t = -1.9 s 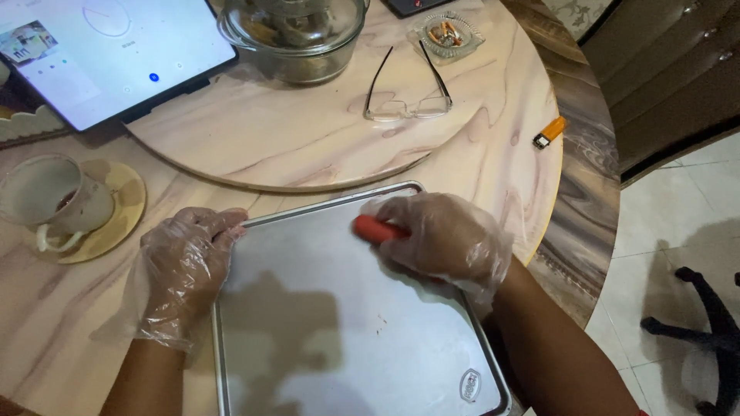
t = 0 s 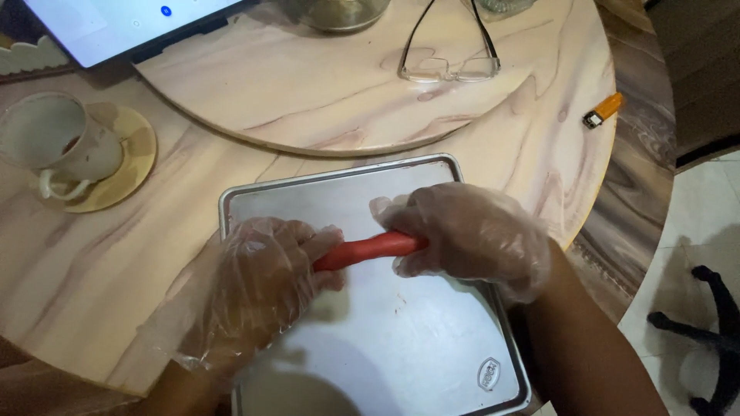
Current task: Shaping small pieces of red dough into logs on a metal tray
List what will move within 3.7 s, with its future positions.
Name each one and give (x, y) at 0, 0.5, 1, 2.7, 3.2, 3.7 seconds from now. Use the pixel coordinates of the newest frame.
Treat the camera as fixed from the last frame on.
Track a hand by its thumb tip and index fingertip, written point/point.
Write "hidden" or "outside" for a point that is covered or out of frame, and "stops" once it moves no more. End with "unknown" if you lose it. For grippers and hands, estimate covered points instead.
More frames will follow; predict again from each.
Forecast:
long red dough log: (368, 248) (363, 250) (367, 249) (332, 255) (331, 256) (375, 247)
left hand: (333, 226)/(307, 241) (344, 273)/(322, 251) (307, 252)/(322, 255) (328, 284)/(330, 223) (220, 192)/(286, 193) (354, 302)/(351, 233)
right hand: (395, 263)/(399, 243) (399, 257)/(399, 242) (416, 242)/(427, 253) (308, 270)/(313, 233) (302, 267)/(296, 250) (412, 236)/(406, 198)

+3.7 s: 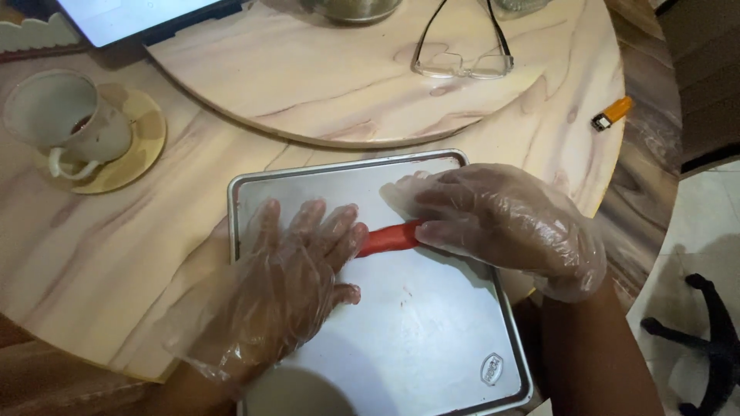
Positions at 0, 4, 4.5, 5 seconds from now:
long red dough log: (385, 239) (379, 241) (378, 240) (365, 242)
left hand: (361, 293)/(360, 224) (292, 220)/(310, 232) (338, 259)/(292, 256) (341, 269)/(321, 227)
right hand: (423, 229)/(418, 191) (413, 243)/(434, 256) (441, 231)/(451, 255) (375, 249)/(383, 230)

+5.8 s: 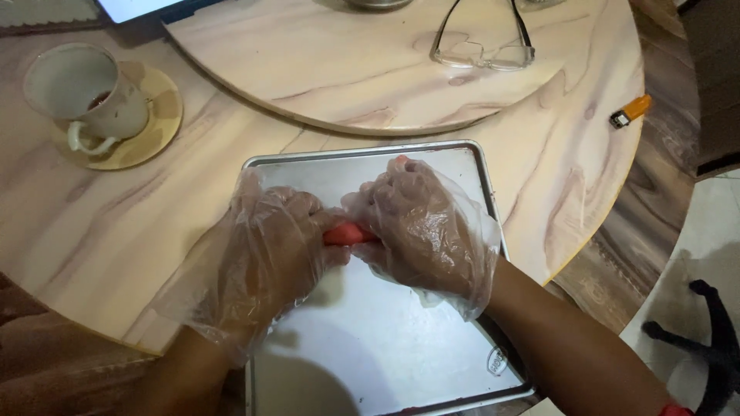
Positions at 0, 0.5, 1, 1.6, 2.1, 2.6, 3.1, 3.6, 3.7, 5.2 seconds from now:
long red dough log: (353, 233) (349, 234) (349, 233) (341, 236) (348, 235) (348, 237) (349, 236) (386, 241) (392, 239) hidden
small red dough piece: hidden hidden hidden hidden hidden hidden hidden (342, 234) (342, 232) (310, 210)
left hand: (360, 250)/(323, 241) (253, 179)/(317, 226) (257, 180)/(281, 219) (252, 175)/(295, 221) (261, 179)/(306, 209) (351, 234)/(328, 237) (353, 233)/(318, 244) (365, 253)/(312, 233) (362, 237)/(326, 230) (337, 205)/(300, 222)
right hand: (337, 238)/(358, 221) (321, 252)/(366, 237) (348, 227)/(360, 231) (362, 176)/(355, 238) (364, 207)/(378, 230) (345, 231)/(359, 236) (355, 231)/(357, 237) (370, 259)/(384, 261) (375, 255)/(391, 250) (377, 197)/(373, 201)

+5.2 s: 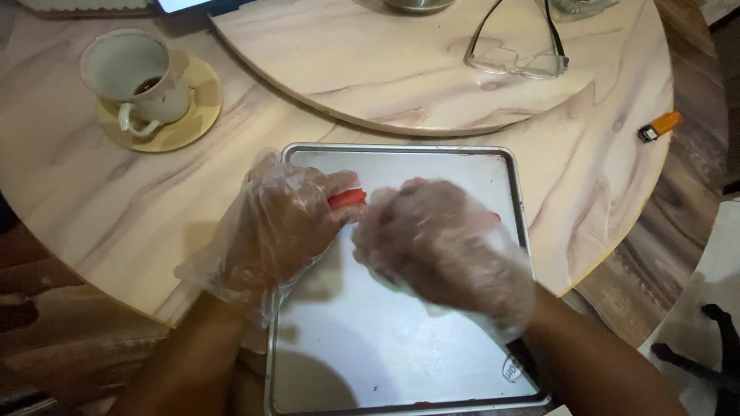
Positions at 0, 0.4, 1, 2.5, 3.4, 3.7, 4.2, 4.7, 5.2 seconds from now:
small red dough piece: (347, 199) (382, 196) (387, 196) (408, 220) (403, 204) (402, 194) (401, 196) (392, 191) (324, 226)
left hand: (373, 195)/(336, 209) (374, 202)/(376, 176) (376, 199)/(388, 174) (408, 208)/(405, 189) (398, 220)/(389, 187) (392, 216)/(386, 176) (400, 207)/(392, 172) (349, 171)/(336, 172) (307, 169)/(307, 157)
right hand: (410, 191)/(405, 195) (418, 189)/(411, 190) (439, 191)/(418, 170) (413, 229)/(401, 193) (422, 227)/(413, 193) (410, 228)/(404, 184) (397, 223)/(397, 191) (384, 205)/(389, 186) (363, 251)/(336, 228)

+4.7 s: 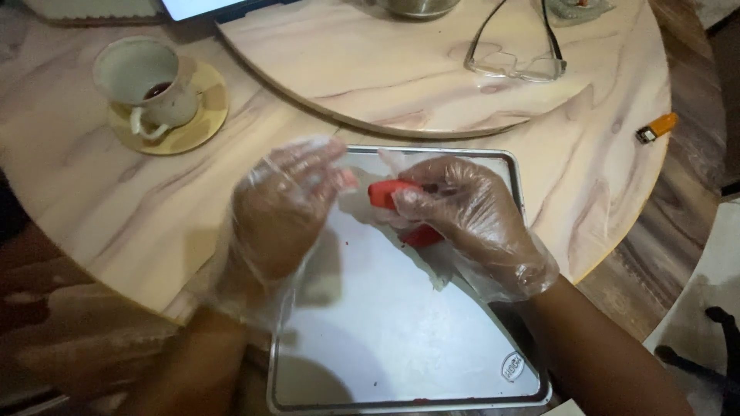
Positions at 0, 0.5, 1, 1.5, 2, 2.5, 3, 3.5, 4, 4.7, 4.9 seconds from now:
small red dough piece: (392, 193) (337, 224) (357, 210) (360, 225) (391, 219) (385, 217) (329, 168) (335, 176) (328, 179) (322, 176) (321, 178)
left hand: (350, 175)/(338, 175) (309, 173)/(309, 162) (256, 165)/(266, 163) (268, 159)/(273, 148) (262, 148)/(281, 145) (278, 156)/(298, 151) (298, 154)/(300, 148) (326, 210)/(301, 178) (324, 198)/(302, 168) (335, 190)/(325, 154) (316, 190)/(308, 165)
right hand: (384, 207)/(389, 189) (364, 251)/(337, 229) (341, 235)/(329, 217) (347, 241)/(339, 231) (382, 234)/(372, 222) (365, 245)/(364, 219) (289, 174)/(315, 156) (378, 192)/(365, 175) (331, 192)/(334, 190) (353, 195)/(334, 198) (372, 205)/(348, 205)

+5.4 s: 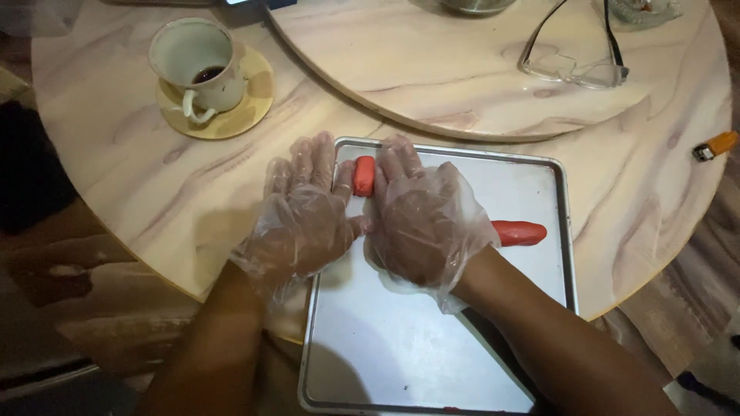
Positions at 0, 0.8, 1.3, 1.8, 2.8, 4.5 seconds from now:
left hand: (368, 221)/(346, 161) (373, 198)/(353, 136) (377, 195)/(351, 129) (365, 200)/(350, 130) (375, 213)/(354, 149) (383, 219)/(346, 146)
right hand: (378, 197)/(387, 162) (391, 179)/(387, 206) (400, 179)/(379, 199) (364, 185)/(417, 211) (428, 194)/(377, 177) (401, 120)/(406, 108)

